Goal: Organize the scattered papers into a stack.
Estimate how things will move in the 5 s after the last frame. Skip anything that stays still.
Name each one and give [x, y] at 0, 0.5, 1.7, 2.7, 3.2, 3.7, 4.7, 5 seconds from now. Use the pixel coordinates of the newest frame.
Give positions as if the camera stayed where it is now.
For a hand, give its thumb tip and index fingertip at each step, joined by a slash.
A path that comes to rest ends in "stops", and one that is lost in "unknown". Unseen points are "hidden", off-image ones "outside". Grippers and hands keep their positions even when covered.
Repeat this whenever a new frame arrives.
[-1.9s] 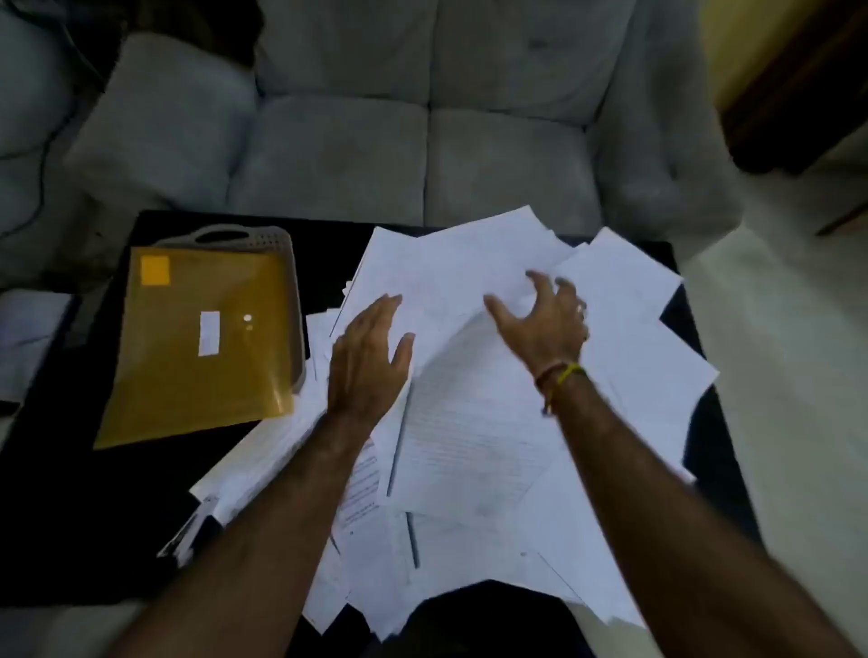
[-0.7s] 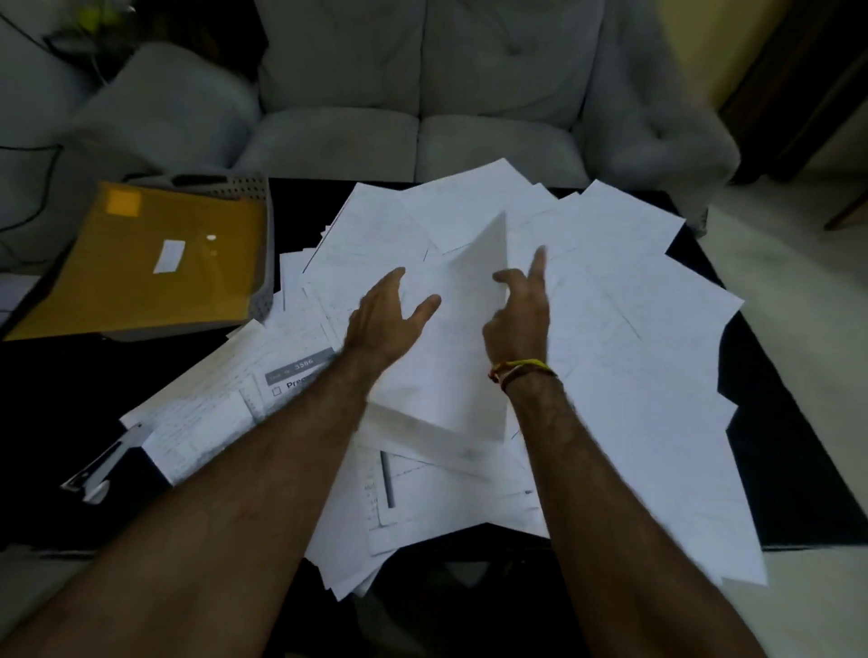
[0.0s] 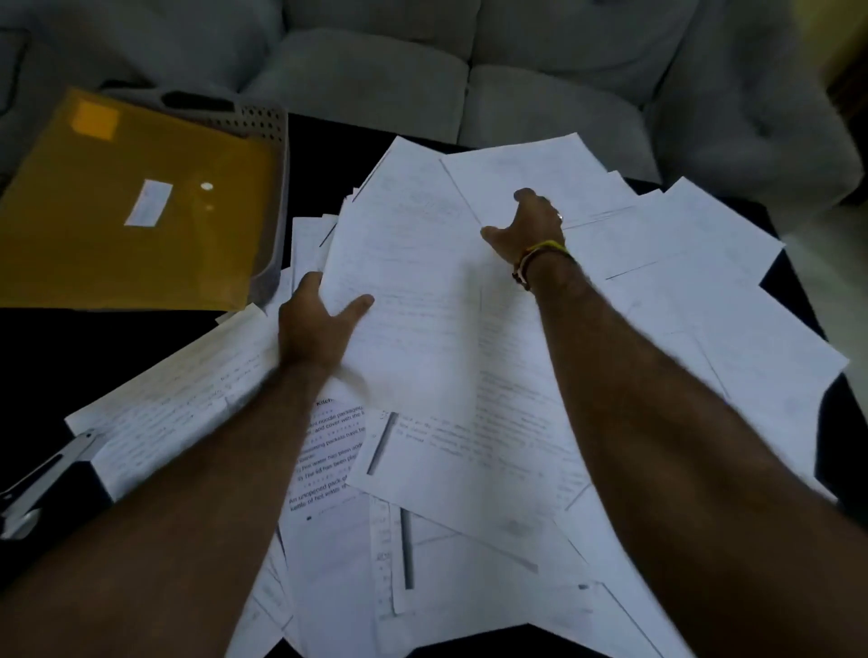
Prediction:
stack of white papers: [407, 298] [407, 307] [396, 366] [542, 347] [561, 495] [515, 483] [450, 469] [480, 355]
white sheet with faint print: [522, 176] [519, 180] [400, 349] hidden hidden hidden hidden hidden
plain white sheet: [717, 570] [717, 570] [717, 570] [717, 570] [764, 525] [829, 463] [451, 438] hidden
left hand: [375, 294]/[340, 285] [353, 289]/[338, 283] [323, 304]/[337, 359] [474, 371]/[441, 343] [520, 490]/[498, 449] [478, 472]/[460, 436] [365, 450]/[374, 418] [371, 406]/[332, 349]
right hand: [485, 233]/[521, 202] [506, 228]/[520, 218] [484, 441]/[458, 419] [573, 399]/[581, 392] unknown

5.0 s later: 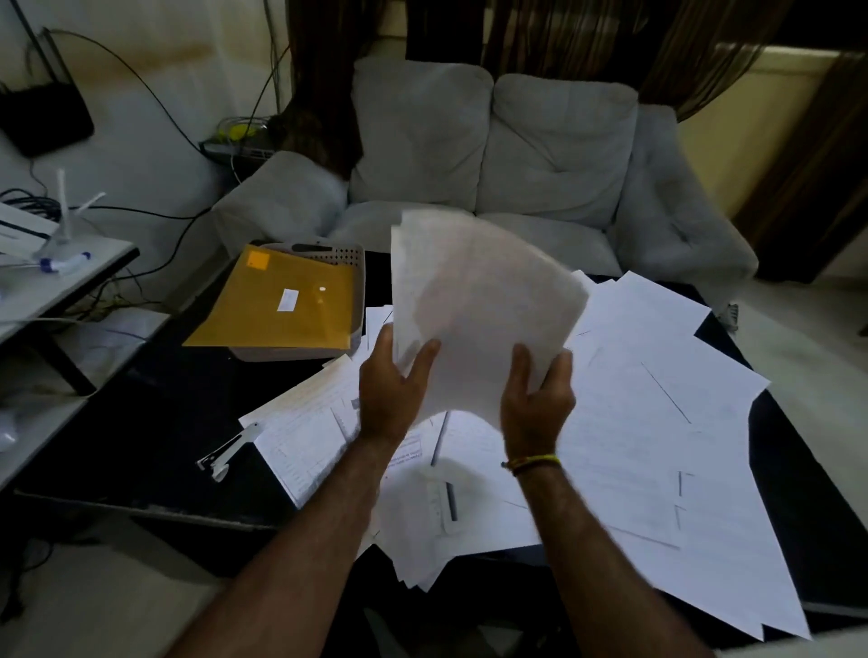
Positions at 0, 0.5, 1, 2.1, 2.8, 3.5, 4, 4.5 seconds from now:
stack of white papers: [475, 319] [324, 284] [303, 312] [389, 282] [437, 379] [436, 338] [499, 428] [529, 440]
printed instant noodles instruction sheet: [404, 468] [404, 468] [385, 444] [435, 349] [440, 382] [444, 331] [509, 421] [540, 435]
handwritten sheet with dark margin: [488, 448] [488, 448] [488, 448] [488, 448] [488, 448] [488, 448] [488, 448] [640, 421]
left hand: [432, 349]/[413, 331] [307, 330]/[300, 324] [287, 353]/[276, 346] [361, 324]/[372, 322] [387, 359]/[395, 346] [416, 339]/[400, 328] [476, 410]/[463, 398] [511, 418]/[499, 403]
right hand: [516, 360]/[527, 368] [380, 447]/[407, 417] [367, 460]/[385, 439] [360, 321]/[378, 332] [483, 349]/[505, 352] [524, 361]/[523, 366] [579, 435]/[642, 447] [612, 433]/[648, 443]

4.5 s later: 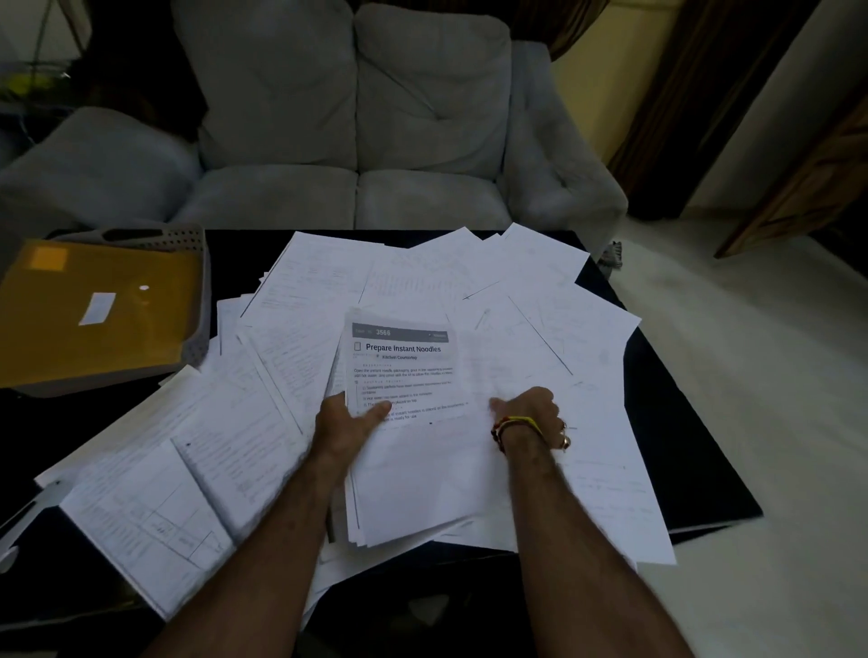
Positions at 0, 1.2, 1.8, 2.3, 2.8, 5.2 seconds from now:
stack of white papers: [411, 427] [323, 492] [353, 451] [351, 453] [348, 459] [486, 442]
printed instant noodles instruction sheet: [411, 427] [314, 486] hidden hidden hidden hidden
handwritten sheet with dark margin: [495, 407] [361, 404] [351, 452] [349, 453] [344, 461] hidden
handwritten sheet with dark margin: hidden hidden [443, 399] [423, 376] [410, 372] [494, 444]
white sheet with faint writing: [604, 495] [604, 495] [604, 495] [604, 495] [604, 495] [623, 395]
left hand: [388, 408]/[376, 393] [313, 406]/[308, 412] [300, 428]/[277, 413] [297, 434]/[285, 421] [300, 439]/[283, 428] [432, 402]/[420, 391]
right hand: [496, 402]/[532, 404] [415, 404]/[420, 413] [438, 399]/[467, 400] [418, 392]/[442, 387] [449, 371]/[442, 363] [644, 403]/[649, 401]

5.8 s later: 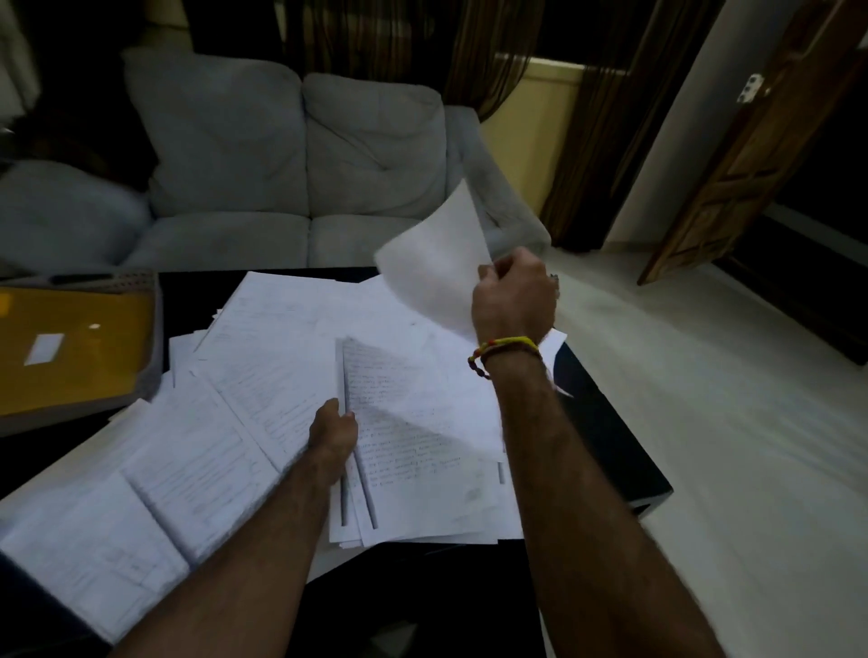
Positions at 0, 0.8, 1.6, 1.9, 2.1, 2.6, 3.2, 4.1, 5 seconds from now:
stack of white papers: [414, 448] [342, 473] [308, 349] [310, 352] [310, 355] [297, 335] [333, 341] [272, 479] [285, 471]
white sheet with faint writing: [441, 271] [353, 446] hidden hidden hidden hidden hidden hidden hidden
white sheet with lines of text: [271, 393] [271, 393] hidden hidden hidden hidden hidden [266, 387] [314, 353]
left hand: [351, 413]/[340, 406] [274, 437]/[274, 435] [273, 325]/[223, 288] [260, 298]/[238, 263] [262, 299]/[237, 269] [250, 301]/[221, 298] [281, 328]/[274, 336] [243, 409]/[234, 415] [241, 408]/[230, 403]
right hand: [487, 262]/[495, 263] [406, 405]/[414, 410] [357, 334]/[373, 326] [360, 282]/[370, 258] [359, 289]/[366, 272] [318, 318]/[343, 323] [353, 327]/[375, 330] [226, 370]/[232, 347] [237, 311]/[229, 304]

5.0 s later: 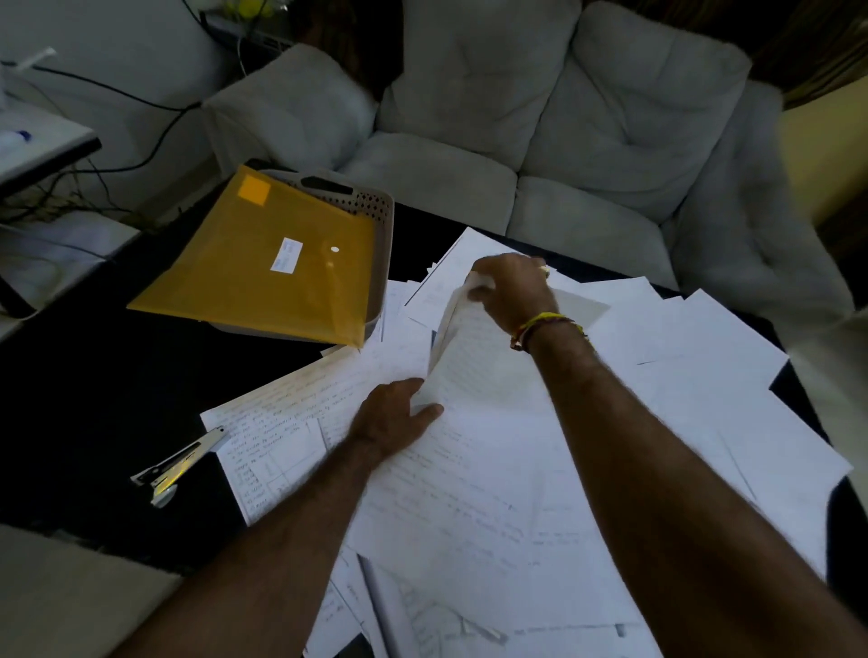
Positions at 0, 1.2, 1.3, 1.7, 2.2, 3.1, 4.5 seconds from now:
stack of white papers: [468, 495] [535, 507] [534, 500] [506, 461] [544, 377] [563, 507] [547, 509]
white sheet with lines of text: [502, 346] [535, 507] [534, 500] [506, 461] [544, 377] [563, 507] [547, 509]
white handwritten sheet: hidden hidden hidden hidden [662, 514] [682, 538] [803, 363]
left hand: [444, 403]/[426, 384] [476, 414]/[479, 405] [487, 424]/[473, 411] [451, 405]/[449, 381] [509, 387]/[472, 370] [511, 447]/[494, 431] [498, 448]/[485, 434]
right hand: [478, 292]/[471, 281] [519, 380]/[533, 354] [508, 388]/[529, 354] [578, 383]/[610, 384] [594, 411]/[612, 414] [669, 483]/[697, 495] outside/[867, 456]

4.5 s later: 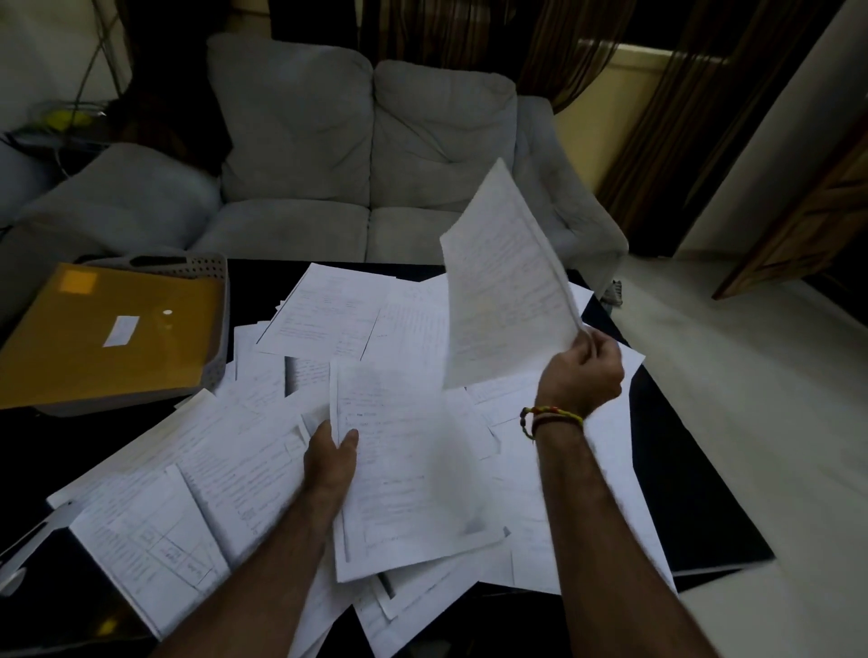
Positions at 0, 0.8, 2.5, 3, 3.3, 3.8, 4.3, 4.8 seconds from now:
stack of white papers: [407, 468] [358, 471] [341, 471] [337, 472] [342, 471] [372, 483] [369, 457] [359, 337]
white handwritten sheet: [505, 285] [345, 454] [334, 466] [330, 467] [334, 467] [364, 480] hidden hidden
white sheet with box diagram: [332, 312] [332, 312] hidden hidden hidden [332, 346] [366, 437] [363, 334]
left hand: [350, 431]/[341, 425] [293, 415]/[298, 426] [299, 413]/[290, 444] [301, 415]/[293, 440] [303, 414]/[294, 442] [296, 417]/[293, 438] [309, 424]/[294, 439] [292, 350]/[282, 332]
right hand: [583, 342]/[575, 336] [434, 462]/[432, 461] unknown

